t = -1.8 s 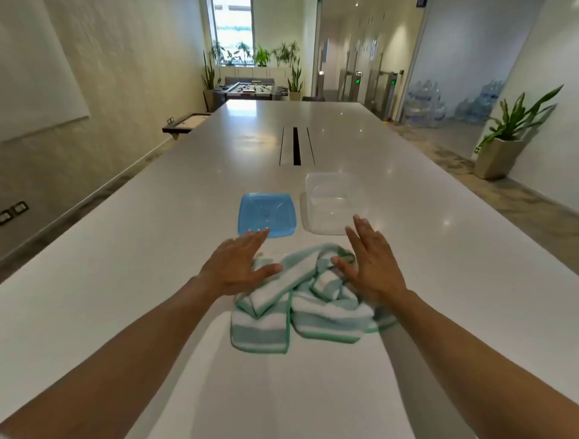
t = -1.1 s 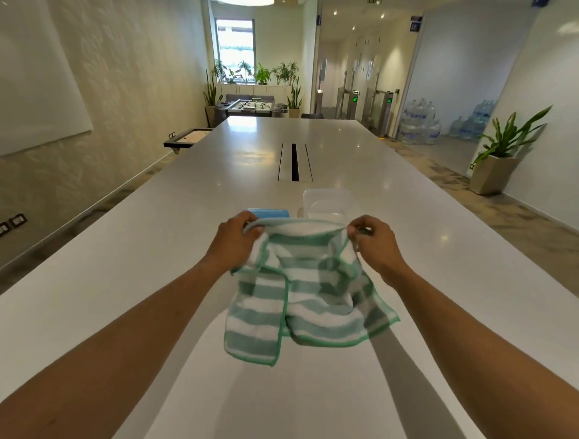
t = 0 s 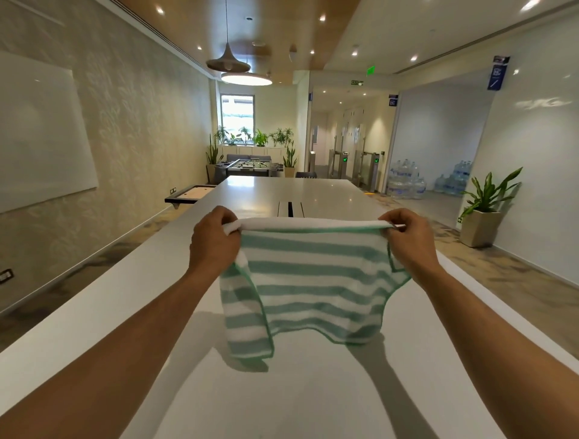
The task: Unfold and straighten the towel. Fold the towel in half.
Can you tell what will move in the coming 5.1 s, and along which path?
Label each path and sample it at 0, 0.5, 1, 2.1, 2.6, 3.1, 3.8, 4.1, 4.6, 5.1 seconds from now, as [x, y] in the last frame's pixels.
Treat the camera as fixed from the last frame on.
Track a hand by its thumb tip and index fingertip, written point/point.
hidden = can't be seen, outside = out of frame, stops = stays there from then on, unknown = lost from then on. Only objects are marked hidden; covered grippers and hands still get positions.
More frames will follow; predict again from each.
green and white striped towel: [309, 281] [303, 294] [307, 317] [294, 318] [295, 319] [297, 319] [299, 323] stops
left hand: [236, 226]/[235, 221] [233, 232]/[228, 232] [229, 225]/[229, 230] [296, 267]/[295, 226] [287, 273]/[304, 247] [305, 240]/[302, 248] [310, 229]/[310, 242] [313, 231]/[312, 243] [314, 235]/[311, 242] [320, 243]/[318, 237]
right hand: [388, 227]/[379, 220] [372, 231]/[372, 232] [370, 222]/[374, 229] [314, 234]/[315, 232] [313, 236]/[314, 237] [321, 235]/[314, 234] [320, 236]/[307, 233] [321, 236]/[308, 238] [321, 236]/[313, 237] [322, 240]/[321, 237]

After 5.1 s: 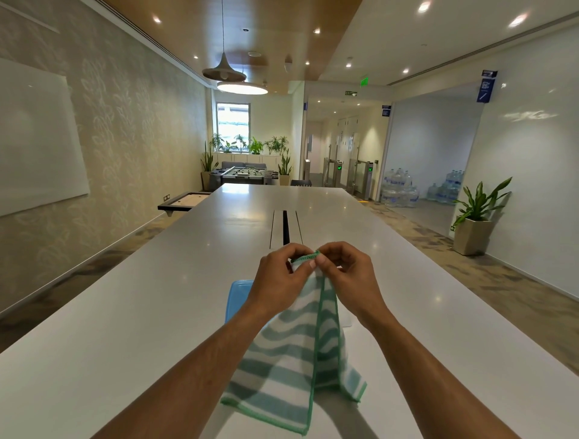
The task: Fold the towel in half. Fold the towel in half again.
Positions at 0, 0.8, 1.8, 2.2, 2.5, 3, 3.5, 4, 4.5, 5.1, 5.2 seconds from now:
green and white striped towel: [297, 346] [320, 310] [300, 314] [271, 322] [303, 303] [331, 287] [307, 322] [310, 315] [311, 304] [299, 315] [294, 311]
left hand: [316, 257]/[314, 250] [257, 241]/[255, 238] [268, 207]/[254, 189] [306, 217]/[297, 199] [300, 254]/[292, 239] [240, 257]/[236, 260] [228, 233]/[219, 245] [294, 226]/[295, 228] [290, 236]/[299, 228] [297, 229]/[295, 230] [297, 228]/[292, 229]
right hand: [318, 254]/[317, 250] [375, 213]/[376, 211] [380, 210]/[376, 205] [302, 213]/[301, 213] [349, 187]/[346, 190] [416, 210]/[410, 214] [393, 236]/[391, 240] [321, 218]/[322, 218] [306, 228]/[304, 222] [302, 229]/[296, 223] [295, 236]/[294, 224]

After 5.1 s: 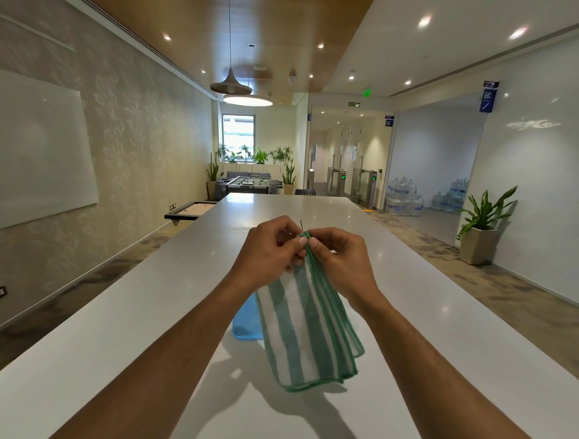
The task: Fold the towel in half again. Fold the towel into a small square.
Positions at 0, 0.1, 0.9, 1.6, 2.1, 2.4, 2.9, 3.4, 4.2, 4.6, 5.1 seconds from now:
green and white striped towel: [306, 321] [302, 317] [316, 313] [300, 307] [310, 314] [308, 298] [285, 321] [302, 311] [315, 293] [306, 303] [309, 313]
left hand: [304, 237]/[302, 238] [304, 237]/[299, 238] [286, 273]/[279, 260] [278, 258]/[264, 253] [281, 260]/[272, 251] [281, 252]/[268, 245] [311, 248]/[305, 220] [310, 282]/[302, 251] [243, 255]/[260, 246] [265, 261]/[254, 260] [308, 247]/[310, 247]
right hand: [309, 238]/[303, 232] [302, 245]/[301, 233] [327, 247]/[312, 232] [348, 252]/[348, 253] [355, 246]/[354, 254] [354, 242]/[357, 231] [304, 249]/[304, 238] [320, 231]/[322, 234] [395, 234]/[378, 242] [350, 250]/[352, 256] [315, 251]/[311, 253]

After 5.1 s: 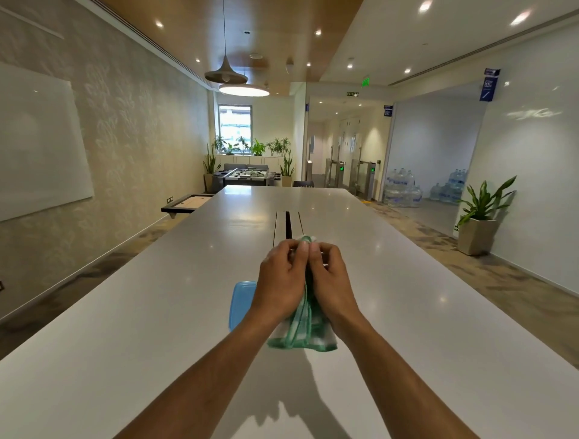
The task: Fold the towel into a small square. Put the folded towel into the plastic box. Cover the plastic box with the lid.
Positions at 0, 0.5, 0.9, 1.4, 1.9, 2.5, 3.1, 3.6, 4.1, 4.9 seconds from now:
green and white striped towel: [305, 308] [303, 290] [302, 288] [336, 267] [321, 279] [324, 290] [327, 291] [327, 291] [327, 291] hidden
blue plastic lid: [244, 304] [244, 304] [244, 304] [244, 304] [244, 304] [244, 304] [282, 233] [316, 211] [328, 246] [326, 243]
left hand: [304, 239]/[307, 239] [287, 255]/[275, 236] [299, 266]/[283, 269] [302, 276]/[295, 278] [312, 287]/[307, 278] [295, 302]/[288, 297] [268, 271]/[267, 283] [289, 248]/[296, 254] [304, 284]/[303, 300] [302, 244]/[298, 262]
right hand: [312, 243]/[308, 245] [319, 264]/[322, 253] [318, 266]/[321, 261] [359, 255]/[358, 255] [330, 280]/[335, 275] [312, 300]/[317, 283] [330, 280]/[340, 281] [340, 245]/[340, 249] [353, 277]/[352, 281] [351, 252]/[351, 266]

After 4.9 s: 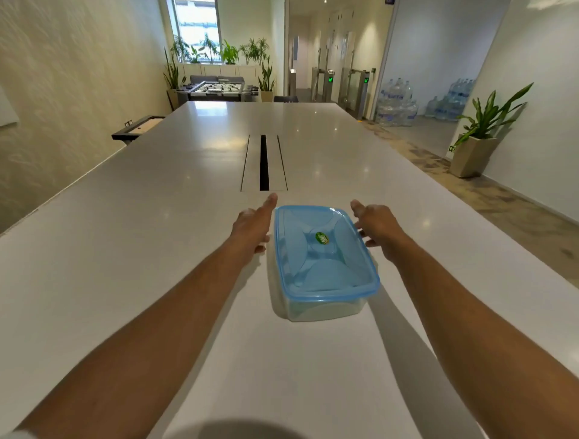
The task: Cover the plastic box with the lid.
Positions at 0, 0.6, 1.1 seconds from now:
left hand: [274, 191]/[271, 218] [281, 209]/[280, 223] [281, 202]/[279, 226]
right hand: [353, 199]/[352, 219] [333, 208]/[328, 217] [341, 200]/[338, 224]

